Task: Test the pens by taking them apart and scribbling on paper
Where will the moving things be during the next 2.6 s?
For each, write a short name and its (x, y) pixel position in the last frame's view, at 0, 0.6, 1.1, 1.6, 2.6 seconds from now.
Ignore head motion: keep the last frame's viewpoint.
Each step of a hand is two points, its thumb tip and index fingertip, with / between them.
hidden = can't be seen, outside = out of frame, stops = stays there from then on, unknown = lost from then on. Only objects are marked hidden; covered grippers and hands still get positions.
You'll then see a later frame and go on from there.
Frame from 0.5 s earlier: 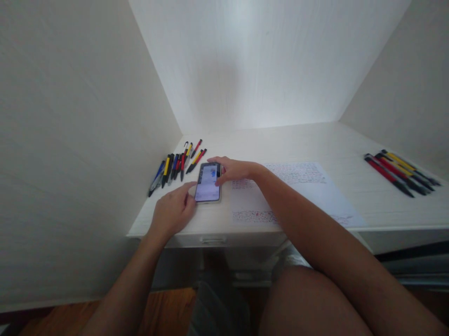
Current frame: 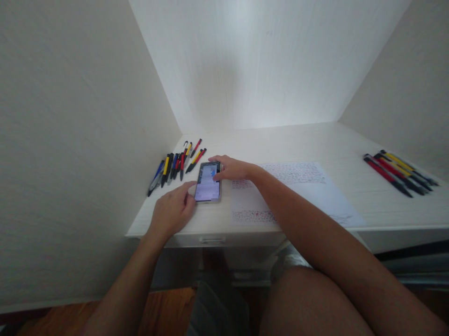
right hand: (216, 179)/(206, 163) (215, 178)/(205, 161) (218, 181)/(205, 165) (218, 182)/(205, 167) (216, 168)/(209, 169)

